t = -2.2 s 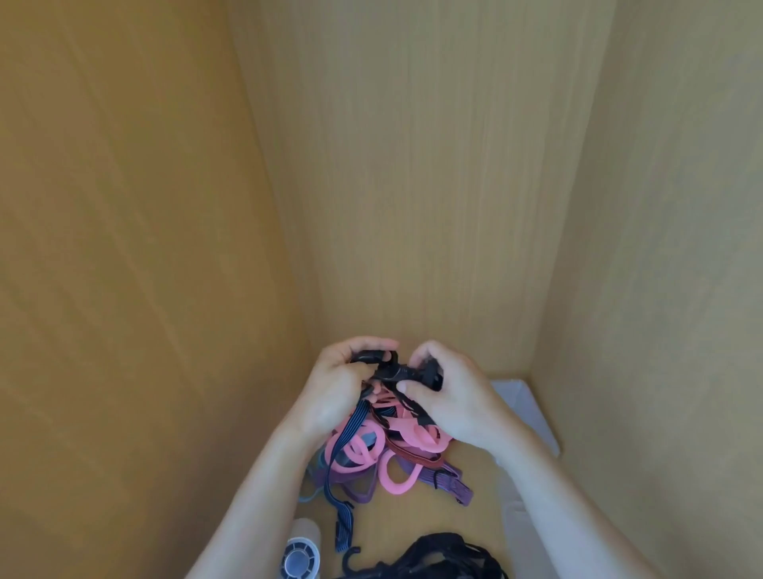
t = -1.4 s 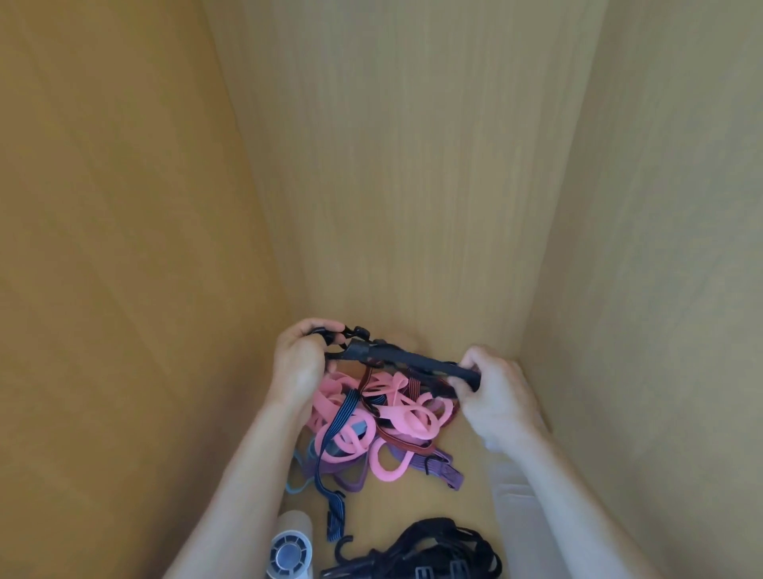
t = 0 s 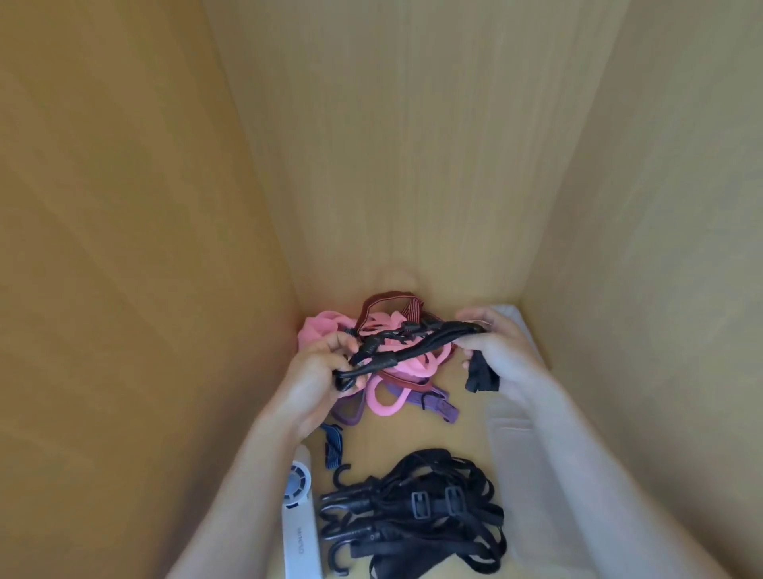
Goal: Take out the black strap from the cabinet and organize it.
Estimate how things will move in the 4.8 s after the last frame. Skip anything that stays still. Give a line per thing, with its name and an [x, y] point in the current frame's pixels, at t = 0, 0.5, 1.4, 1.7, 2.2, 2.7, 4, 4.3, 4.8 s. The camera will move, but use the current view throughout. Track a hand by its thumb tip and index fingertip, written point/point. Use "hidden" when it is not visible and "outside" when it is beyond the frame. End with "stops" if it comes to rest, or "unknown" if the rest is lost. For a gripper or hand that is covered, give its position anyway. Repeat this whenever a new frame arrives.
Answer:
black strap with hooks: [411, 346] [420, 428] [409, 497] [413, 496] [416, 495] [420, 488] stops
red striped strap: [393, 301] [393, 301] [393, 301] [393, 301] [393, 301] [393, 301] [381, 254] [387, 214] [433, 164]
left hand: [344, 379]/[355, 357] [402, 451]/[401, 434] [420, 559]/[391, 464] [418, 552]/[387, 462] [422, 542]/[390, 460] [343, 425]/[342, 402] [370, 258]/[382, 273] [383, 213]/[393, 230] [352, 281]/[359, 272]
right hand: [455, 345]/[452, 324] [447, 416]/[434, 398] [401, 559]/[427, 444] [415, 543]/[424, 442] [417, 538]/[431, 438] [413, 469]/[448, 397] [425, 339]/[430, 312] [394, 302]/[405, 314] [449, 170]/[432, 182]

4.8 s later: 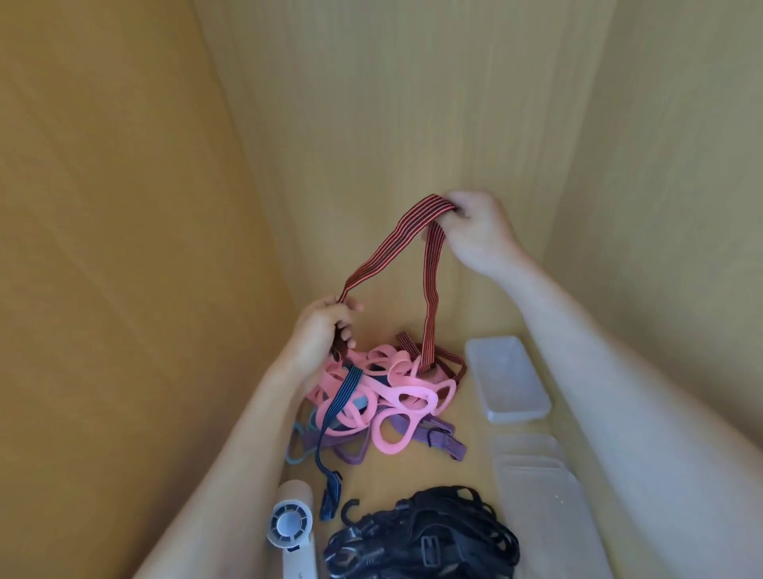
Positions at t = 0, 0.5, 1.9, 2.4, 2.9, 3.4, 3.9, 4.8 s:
red striped strap: [427, 211] [400, 157] [452, 221] [436, 302] [409, 355] [427, 335] [405, 328] [479, 356]
blue striped strap: [337, 402] [337, 402] [337, 402] [337, 402] [337, 402] [337, 402] [337, 402] [346, 386]
left hand: [352, 323]/[359, 314] [374, 318]/[392, 319] [426, 292]/[395, 316] [389, 311]/[380, 317] [393, 323]/[396, 330] [409, 355]/[400, 370] [409, 365]/[400, 379] [359, 396]/[348, 397]
right hand: [441, 217]/[426, 229] [414, 131]/[387, 121] [409, 223]/[404, 238] [419, 348]/[411, 353] [381, 384]/[390, 326] [430, 289]/[426, 262] [421, 283]/[427, 275] [448, 341]/[463, 358]

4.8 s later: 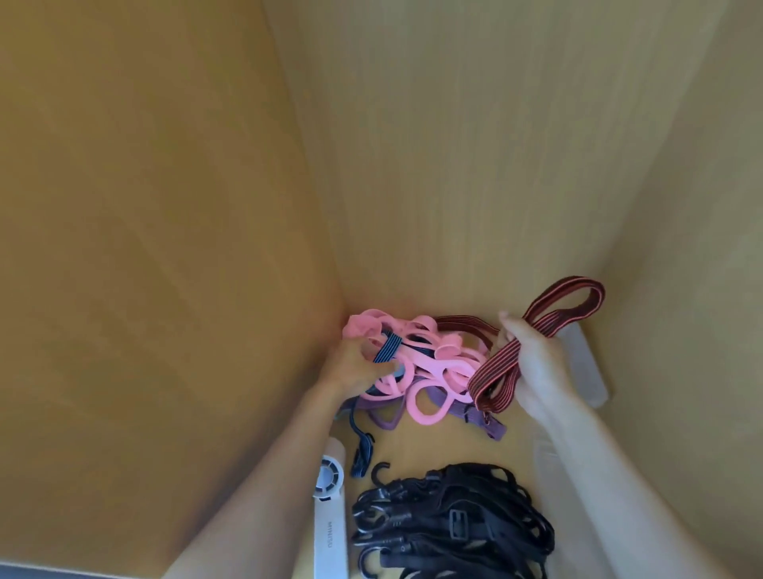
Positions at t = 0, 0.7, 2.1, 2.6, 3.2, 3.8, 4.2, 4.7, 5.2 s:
red striped strap: [531, 334] [510, 323] [528, 37] outside outside outside outside [582, 33] [484, 274]
blue striped strap: [384, 352] [396, 218] outside outside outside outside outside [488, 119] [405, 240]
left hand: [397, 363]/[385, 363] [380, 231]/[373, 234] [402, 126]/[407, 133] [469, 4]/[470, 8] outside [500, 207]/[506, 187] [476, 289]/[473, 299] [459, 241]/[451, 279] [438, 236]/[448, 248]
right hand: [497, 315]/[513, 335] [472, 316]/[467, 298] [457, 40]/[486, 57] [473, 13]/[478, 4] outside outside outside [509, 64]/[529, 34] [451, 311]/[439, 280]

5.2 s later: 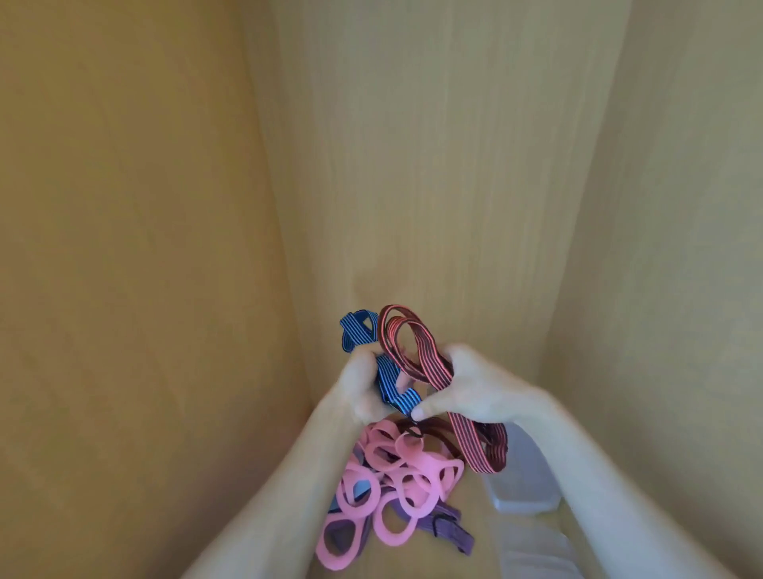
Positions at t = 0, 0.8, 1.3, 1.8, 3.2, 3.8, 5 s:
red striped strap: [441, 382] [457, 395] [557, 404] [581, 475] [511, 373] [509, 226] [498, 236]
blue striped strap: [384, 364] [428, 381] [526, 404] [542, 475] [476, 378] [469, 237] [465, 246]
purple striped strap: [444, 523] [444, 523] [444, 523] [475, 517] [416, 325] [441, 262] [428, 275]
pink resistance bands: [387, 484] [387, 484] [389, 475] [393, 468] stops
right hand: [416, 415]/[405, 387] [416, 382]/[414, 389] [507, 382]/[515, 390] [517, 456]/[541, 479] [456, 369]/[460, 373] [447, 226]/[453, 228] [439, 249]/[443, 248]

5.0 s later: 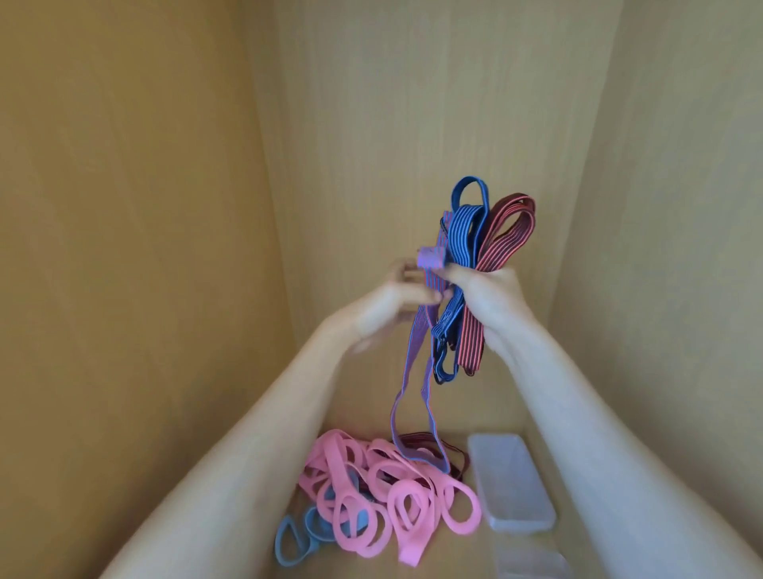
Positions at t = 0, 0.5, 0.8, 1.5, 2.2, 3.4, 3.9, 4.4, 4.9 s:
red striped strap: [491, 260] [541, 287] [488, 354] [529, 372] [468, 376] [597, 510] [589, 481] [581, 452] [572, 422]
blue striped strap: [459, 269] [503, 292] [446, 359] [494, 379] [445, 366] [569, 483] [561, 457] [554, 430] [546, 401]
purple striped strap: [426, 304] [434, 314] [409, 358] [376, 350] [419, 393] [531, 513] [525, 489] [518, 463] [511, 435]
red striped strap: [439, 446] [439, 446] [439, 446] [439, 446] [439, 446] [439, 446] [440, 409] [441, 362] [443, 301]
left hand: [443, 305]/[444, 278] [411, 353]/[419, 328] [390, 309]/[408, 289] [357, 302]/[365, 279] [417, 324]/[428, 310] [431, 438]/[448, 419] unknown
right hand: [435, 271]/[439, 270] [475, 285]/[482, 285] [433, 378]/[432, 375] [469, 394]/[458, 377] [404, 387]/[406, 373] [521, 507]/[521, 516] unknown

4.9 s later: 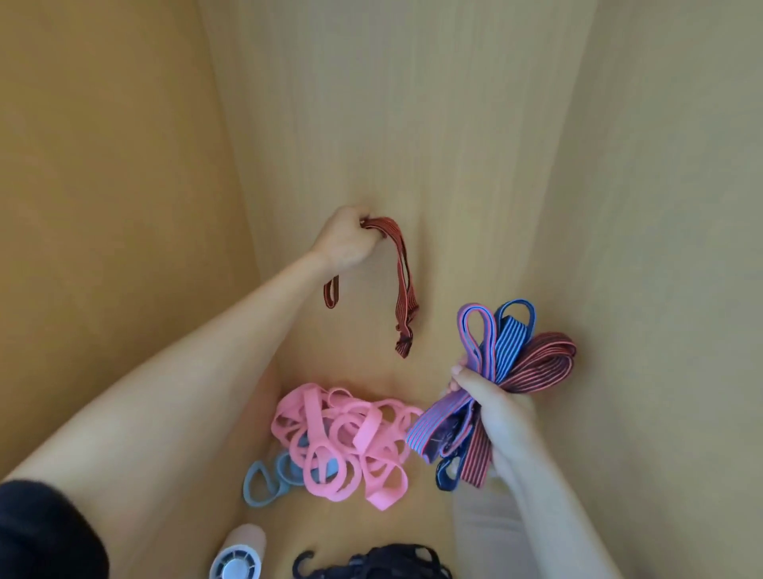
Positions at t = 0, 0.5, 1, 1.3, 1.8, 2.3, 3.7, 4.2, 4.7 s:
red striped strap: [531, 372] [499, 287] [480, 294] [481, 294] [481, 286] [443, 322] [548, 450] [542, 458] [516, 445]
blue striped strap: [507, 352] [476, 267] [459, 272] [459, 275] [459, 273] [423, 307] [529, 428] [518, 437] [493, 429]
purple striped strap: [465, 382] [441, 311] [425, 326] [431, 320] [424, 322] [399, 354] [476, 508] [467, 517] [441, 513]
red striped strap: [387, 236] [403, 235] [412, 226] [419, 234] [379, 302] [366, 301] [470, 407] [468, 412] [453, 411]
pink resistance bands: [346, 439] [346, 439] [346, 439] [346, 439] [346, 439] [346, 439] [337, 430] [334, 426] [327, 421]
left hand: [383, 232]/[376, 244] [430, 219]/[360, 248] [419, 241]/[410, 250] [408, 259]/[408, 268] [424, 322]/[425, 340] [400, 293]/[427, 308] [407, 483]/[410, 459] [373, 473]/[402, 430] [334, 398]/[345, 381]
right hand: [446, 373]/[451, 368] [417, 295]/[438, 295] [394, 302]/[417, 304] [410, 306]/[422, 311] [408, 290]/[410, 290] [376, 337]/[385, 314] [473, 448]/[470, 449] [464, 461]/[462, 459] [443, 451]/[440, 454]

